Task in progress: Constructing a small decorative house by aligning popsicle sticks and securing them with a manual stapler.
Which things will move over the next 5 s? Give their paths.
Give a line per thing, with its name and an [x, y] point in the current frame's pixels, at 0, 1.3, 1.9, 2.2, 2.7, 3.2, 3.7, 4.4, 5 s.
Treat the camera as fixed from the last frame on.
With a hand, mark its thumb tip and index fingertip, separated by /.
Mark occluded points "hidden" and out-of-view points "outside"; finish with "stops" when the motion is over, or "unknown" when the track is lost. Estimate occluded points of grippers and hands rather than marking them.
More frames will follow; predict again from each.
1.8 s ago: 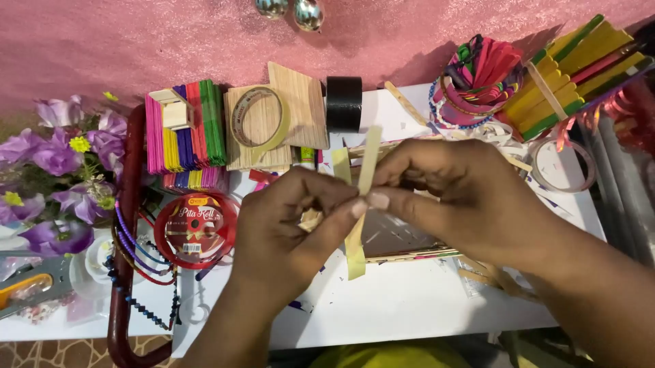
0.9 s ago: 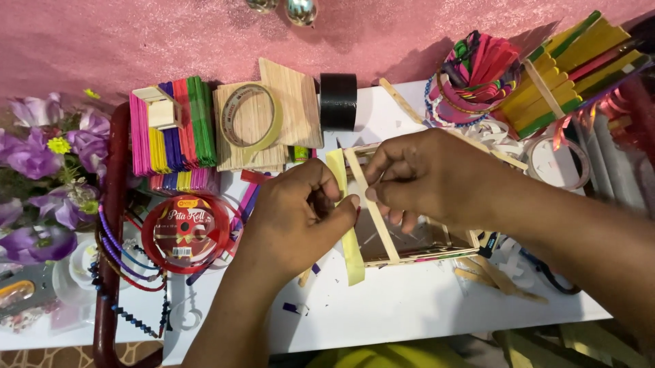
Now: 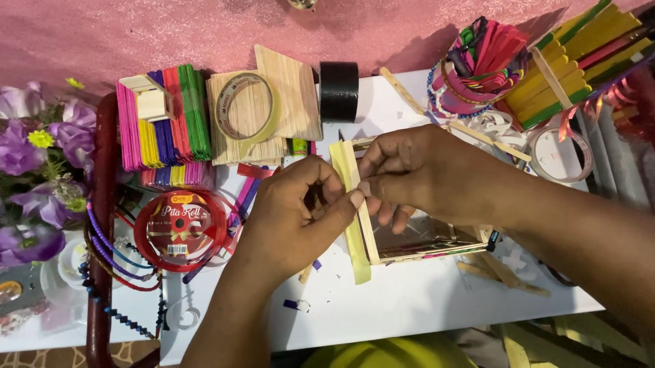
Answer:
left hand: [358, 199]/[329, 207] [356, 213]/[350, 191] [331, 173]/[332, 120] [328, 153]/[346, 139] [330, 149]/[336, 148] [323, 150]/[332, 145] [330, 157]/[335, 148] [343, 163]/[332, 145] [350, 166]/[335, 146]

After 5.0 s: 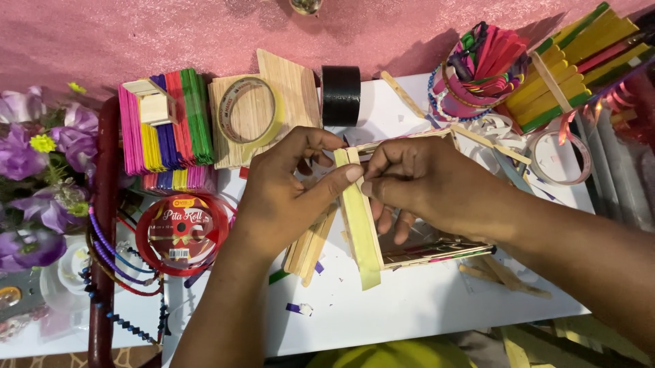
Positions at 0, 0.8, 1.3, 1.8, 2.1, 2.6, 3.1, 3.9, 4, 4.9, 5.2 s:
left hand: [353, 171]/[337, 152] [345, 161]/[340, 141] [348, 168]/[350, 159] [357, 173]/[347, 159] [354, 172]/[351, 158] [353, 174]/[349, 157] [348, 165]/[346, 143] [349, 148]/[347, 150] [348, 147]/[346, 153] [350, 274]/[381, 257] [357, 275]/[383, 263]
right hand: [364, 189]/[367, 194] [362, 187]/[365, 194] [361, 186]/[365, 193] [402, 228]/[382, 233] [386, 280]/[357, 237] [392, 276]/[364, 253] [393, 279]/[364, 261] [399, 287]/[373, 263] [398, 289]/[372, 262] [455, 261]/[436, 243] [453, 263]/[437, 247]

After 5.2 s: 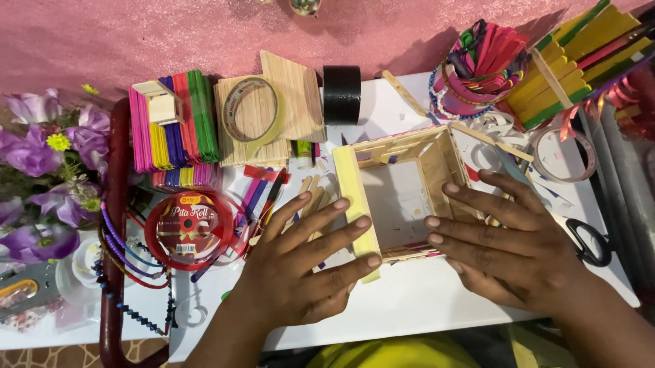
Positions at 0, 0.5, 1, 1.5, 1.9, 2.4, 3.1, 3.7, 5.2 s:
popsicle stick house: [406, 194] [409, 193] [411, 194] [412, 191] [440, 202] [446, 209] [432, 212] [435, 223] [423, 178]
yellow tape strip: [357, 213] [359, 213] [359, 214] [359, 210] [420, 89] [395, 84] [367, 136] hidden [373, 198]
left hand: [354, 270]/[379, 258] [329, 204]/[331, 147] [341, 159]/[349, 148] [323, 152]/[345, 147] [334, 155]/[347, 151] [341, 164]/[352, 159] [340, 164]/[352, 150] [365, 198]/[363, 171] [391, 242]/[385, 242]
right hand: [449, 259]/[433, 243] [447, 259]/[436, 244] [449, 258]/[435, 245] [464, 257]/[441, 238] [518, 139]/[501, 133] [469, 127]/[444, 121] [464, 141]/[439, 133] [460, 164]/[441, 150] [464, 242]/[445, 230]

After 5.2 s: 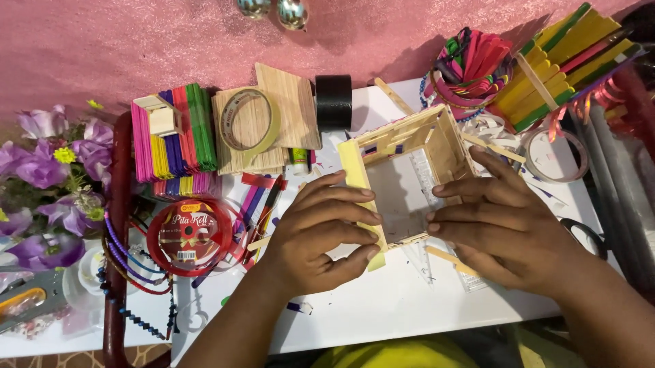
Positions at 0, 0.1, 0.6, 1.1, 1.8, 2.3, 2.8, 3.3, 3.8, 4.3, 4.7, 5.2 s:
popsicle stick house: [411, 182] [412, 183] [413, 182] [415, 180] [414, 180] [412, 180] [413, 181] [408, 181] [406, 177] [408, 203] [406, 203] [403, 199]
yellow tape strip: [362, 202] [363, 204] [363, 200] [365, 198] [366, 197] [366, 199] [367, 201] [360, 207] [360, 204] [389, 251] [396, 252] [401, 252]
left hand: [379, 245]/[373, 245] [382, 247]/[373, 247] [396, 262]/[375, 257] [401, 281]/[379, 256] [390, 260]/[380, 253] [356, 228]/[364, 209] [353, 153]/[350, 135] [337, 147]/[334, 138] [337, 171]/[346, 134] [333, 174]/[339, 164] [357, 159]/[362, 129] [343, 239]/[356, 134]
right hand: [450, 243]/[432, 232] [449, 239]/[434, 232] [452, 245]/[436, 237] [454, 242]/[437, 236] [455, 243]/[438, 235] [455, 246]/[438, 238] [455, 245]/[437, 236] [460, 236]/[437, 223] [472, 211]/[477, 166] [491, 185]/[477, 153] [478, 166]/[462, 142] [468, 163]/[453, 129]

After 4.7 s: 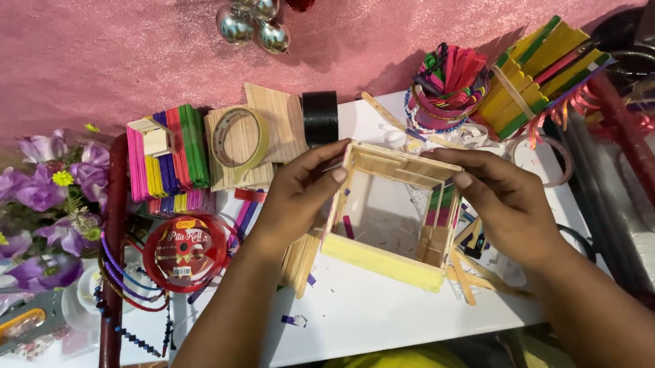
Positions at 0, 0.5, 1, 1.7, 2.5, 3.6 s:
popsicle stick house: [391, 215] [385, 212] [385, 211] [386, 213] [415, 243] [382, 219]
yellow tape strip: [383, 263] [384, 263] [387, 265] [387, 268] hidden [298, 183]
left hand: [342, 173]/[347, 144] [324, 254]/[337, 151] [349, 243]/[332, 146] [343, 213]/[330, 142] [446, 238]/[416, 244] [422, 253]/[417, 246]
right hand: [458, 176]/[442, 154] [448, 175]/[433, 141] [443, 161]/[425, 135] [444, 164]/[430, 148] [476, 198]/[451, 187] [450, 255]/[418, 229]

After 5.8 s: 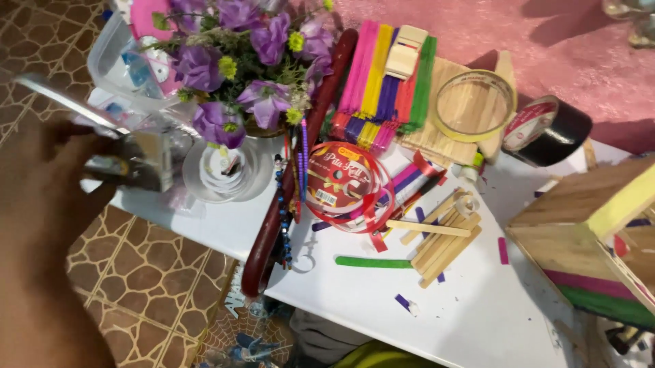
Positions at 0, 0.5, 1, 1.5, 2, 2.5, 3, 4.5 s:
popsicle stick house: hidden outside [614, 248] [628, 267] [628, 267] [628, 267] [583, 247] [587, 252]
yellow tape strip: hidden [618, 189] [504, 247] hidden hidden hidden hidden hidden
metal staple gun with orange grip: [118, 151] [218, 217] [377, 322] outside outside outside outside outside

